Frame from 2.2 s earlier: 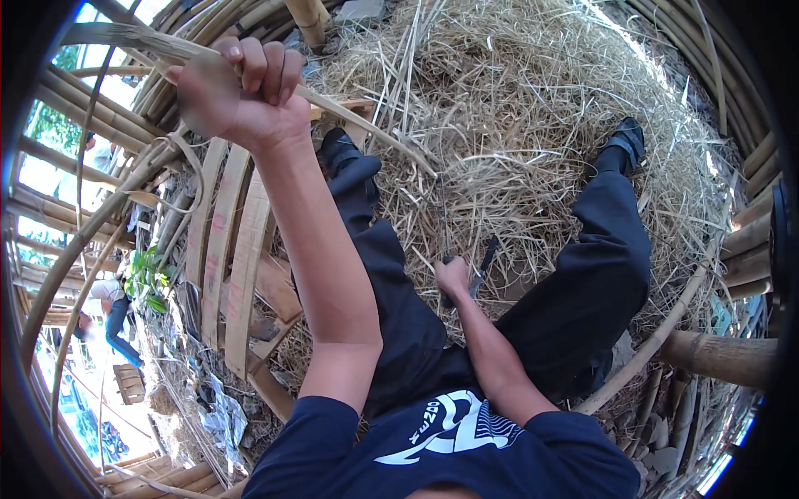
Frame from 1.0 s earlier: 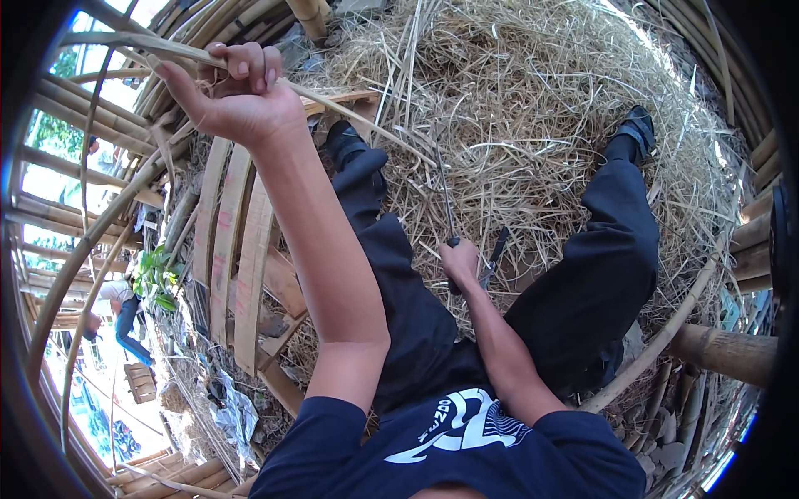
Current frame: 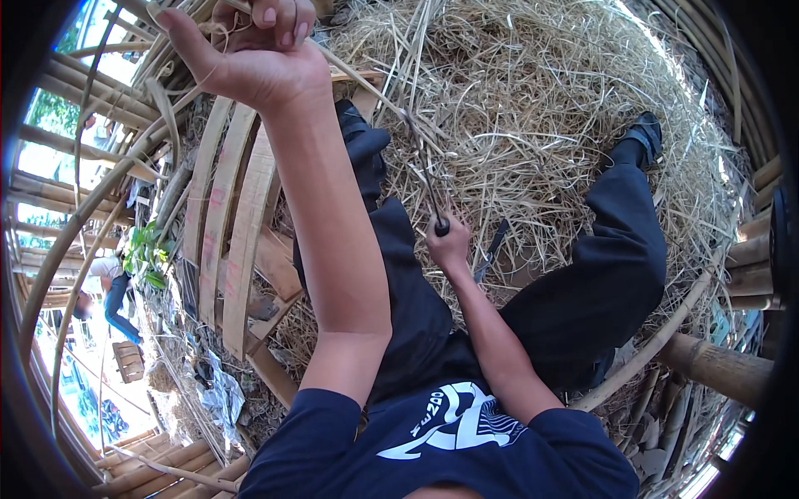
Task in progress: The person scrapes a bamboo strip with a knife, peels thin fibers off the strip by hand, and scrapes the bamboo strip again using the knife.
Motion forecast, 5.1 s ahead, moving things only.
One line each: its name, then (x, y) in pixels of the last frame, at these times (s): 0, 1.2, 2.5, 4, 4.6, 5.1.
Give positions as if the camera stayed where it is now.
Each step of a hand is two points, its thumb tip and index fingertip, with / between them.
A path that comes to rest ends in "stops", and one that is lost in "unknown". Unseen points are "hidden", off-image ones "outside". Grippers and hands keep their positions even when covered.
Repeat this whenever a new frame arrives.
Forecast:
long thin bamboo strip: (312, 45) (318, 51) (213, 100) hidden hidden (267, 106)
machete with curved black handle: (428, 181) (447, 195) (440, 195) (430, 175) (445, 216) (452, 183)
left hand: (145, 44)/(246, 1) (150, 34)/outside (72, 110)/(133, 69) outside outside (87, 43)/(145, 34)
right hand: (434, 224)/(441, 226) (445, 237)/(454, 234) (444, 236)/(451, 232) (444, 227)/(451, 224) (443, 239)/(445, 246) (457, 223)/(460, 223)

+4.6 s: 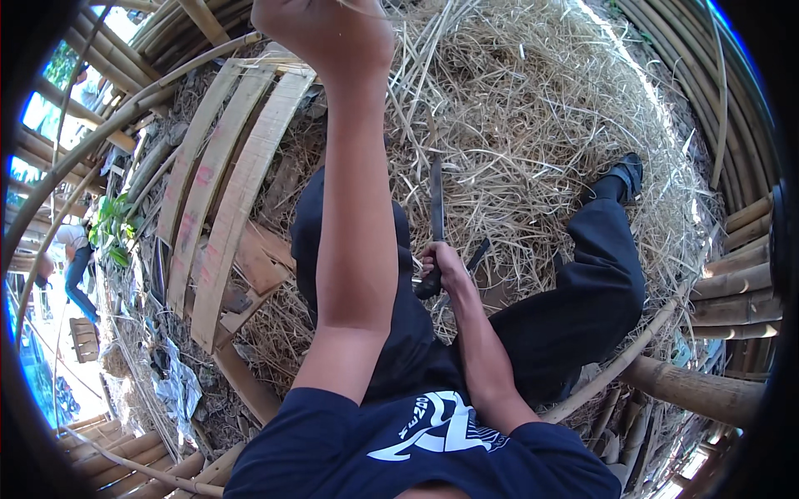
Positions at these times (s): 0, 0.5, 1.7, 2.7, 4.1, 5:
long thin bamboo strip: hidden (337, 73) (241, 86) (241, 5) outside outside
machete with curved black handle: (437, 225) (451, 194) (489, 154) stops
small pointed knife with black handle: (477, 258) (477, 258) (477, 258) (489, 248) (569, 138) (551, 109)
curly thin bamboo fibers: hidden hidden hidden (226, 14) (241, 11) (96, 91)
right hand: (424, 247)/(426, 254) (442, 234)/(444, 234) (494, 202)/(506, 200) (492, 237)/(501, 207) (481, 108)/(492, 105) (494, 78)/(498, 80)

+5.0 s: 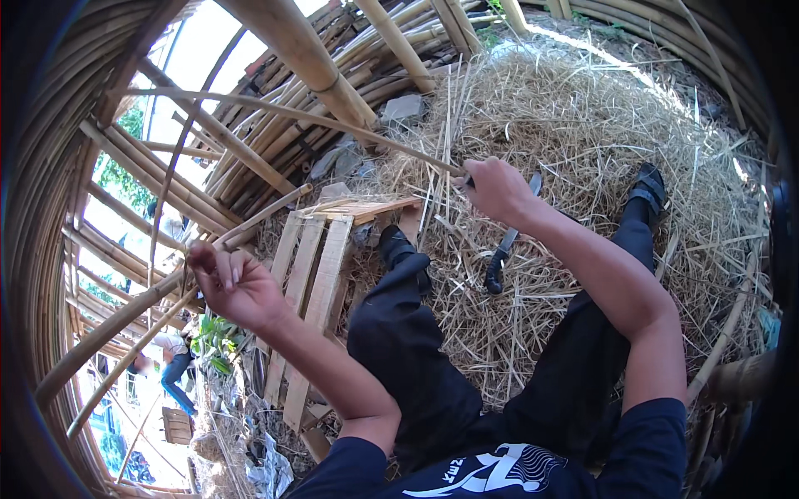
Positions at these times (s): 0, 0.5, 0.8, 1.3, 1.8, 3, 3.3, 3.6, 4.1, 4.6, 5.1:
long thin bamboo strip: (306, 116) (298, 207) (296, 249) (445, 241) (422, 164) (370, 243) (318, 269) (239, 330) (213, 279) (350, 245) (418, 261)
small pointed knife with black handle: (499, 193) (505, 213) (498, 216) (568, 173) (559, 153) (536, 214) (521, 225) (462, 228) (483, 196) (531, 106) (448, 178)
curly thin bamboo fibers: (206, 259) (281, 386) (256, 409) hidden hidden hidden hidden hidden hidden hidden hidden
left hand: (191, 264)/(192, 252) (267, 383)/(273, 379) (245, 409)/(247, 406) (257, 438)/(259, 437) (253, 489)/(255, 486) (279, 299)/(294, 271) (172, 363)/(176, 332) (124, 470)/(117, 428) (204, 291)/(230, 248) (349, 249)/(361, 228) (420, 273)/(430, 255)
right hand: (468, 183)/(474, 181) (451, 212)/(470, 207) (451, 214)/(455, 208) (523, 134)/(529, 134) (547, 137)/(547, 136) (477, 194)/(473, 191) (450, 215)/(439, 198) (435, 237)/(448, 226) (455, 187)/(480, 194) (540, 91)/(528, 112) (490, 196)/(489, 198)

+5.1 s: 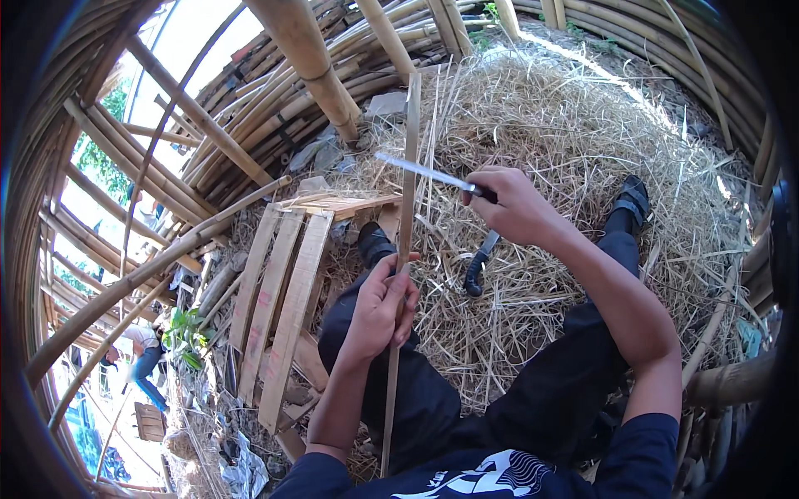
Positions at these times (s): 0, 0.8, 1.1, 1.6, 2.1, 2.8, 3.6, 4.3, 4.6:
long thin bamboo strip: (403, 262) (409, 268) (412, 253) (406, 241) (408, 263) (422, 282) (434, 276) (435, 297) (432, 294)
small pointed knife with black handle: (443, 178) (441, 190) (441, 184) (409, 204) (422, 212) (484, 156) (559, 153) (499, 193) (493, 187)
left hand: (406, 274)/(416, 257) (401, 265)/(421, 271) (404, 250)/(423, 255) (403, 240)/(419, 242) (411, 251)/(416, 260) (425, 279)/(437, 278) (438, 288)/(446, 295) (441, 299)/(438, 298) (437, 295)/(434, 298)
right hand: (480, 199)/(478, 201) (463, 202)/(483, 202) (461, 202)/(480, 208) (433, 215)/(454, 210) (444, 213)/(464, 208) (501, 172)/(512, 184) (572, 159)/(581, 177) (516, 198)/(524, 202) (507, 194)/(521, 201)

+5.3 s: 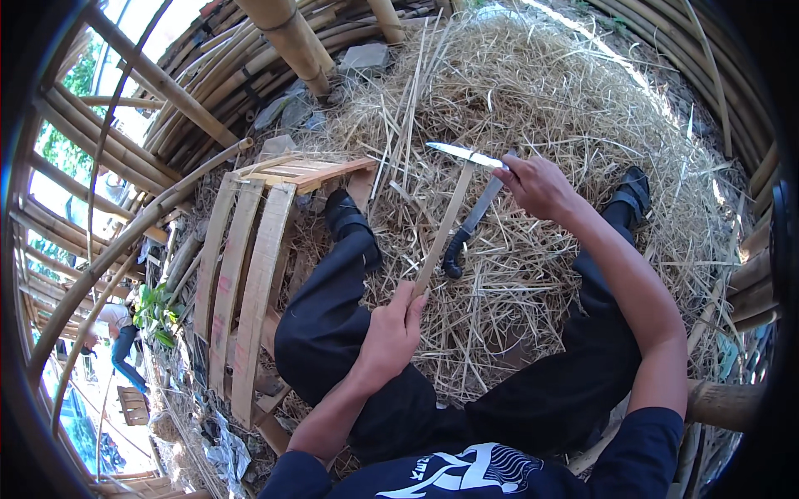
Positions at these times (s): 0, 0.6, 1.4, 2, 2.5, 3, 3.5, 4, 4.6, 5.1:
long thin bamboo strip: (417, 293) (418, 293) (457, 298) (469, 293) (476, 282) (441, 283) (429, 286) (434, 282) (421, 292) (412, 290)
small pointed knife with black handle: (478, 158) (545, 139) (580, 128) (572, 137) (559, 168) (504, 235) (450, 251) (451, 255) (494, 188) (538, 164)
left hand: (423, 299)/(418, 293) (424, 297)/(420, 296) (450, 323)/(460, 342) (460, 323)/(472, 332) (471, 325)/(476, 312) (454, 293)/(464, 295) (436, 286)/(434, 289) (437, 287)/(431, 284) (428, 294)/(420, 294) (416, 299)/(414, 299)
right hand: (496, 170)/(515, 176) (546, 145)/(557, 167) (570, 103)/(560, 128) (550, 127)/(555, 151) (545, 148)/(545, 169) (472, 192)/(479, 218) (472, 264)/(491, 262) (476, 261)/(488, 260) (512, 189)/(516, 191) (555, 189)/(561, 188)

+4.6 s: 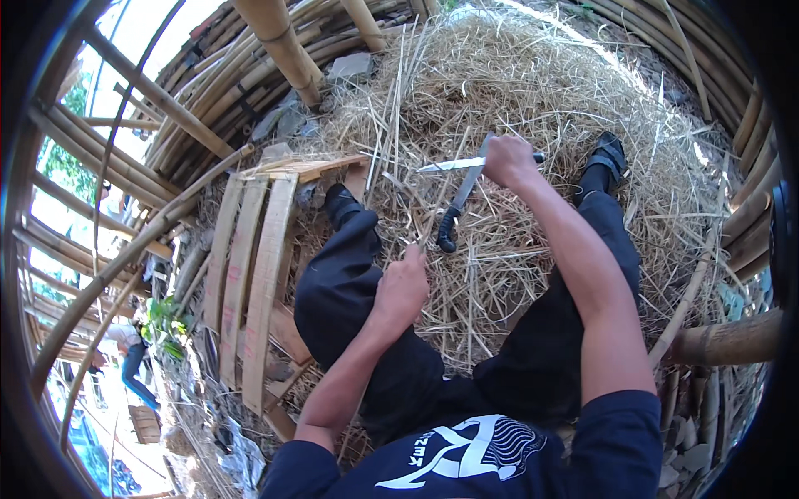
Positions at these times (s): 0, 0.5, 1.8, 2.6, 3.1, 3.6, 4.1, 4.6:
long thin bamboo strip: (416, 256) (407, 253) (416, 247) (399, 248) (404, 266) (379, 220) (393, 221) (394, 223)
small pointed knife with black handle: (472, 162) (509, 137) (456, 162) (438, 205) (525, 121) (440, 137) (395, 210) (418, 189)
left hand: (422, 257)/(415, 259) (411, 260)/(410, 263) (421, 248)/(416, 255) (401, 256)/(398, 255) (404, 278)/(405, 281) (386, 219)/(388, 225) (400, 222)/(401, 222) (401, 228)/(398, 235)
right hand: (488, 161)/(493, 163) (527, 156)/(534, 155) (483, 182)/(495, 184) (459, 201)/(464, 199) (530, 142)/(542, 145) (455, 155)/(467, 166) (423, 214)/(440, 209) (444, 178)/(453, 176)

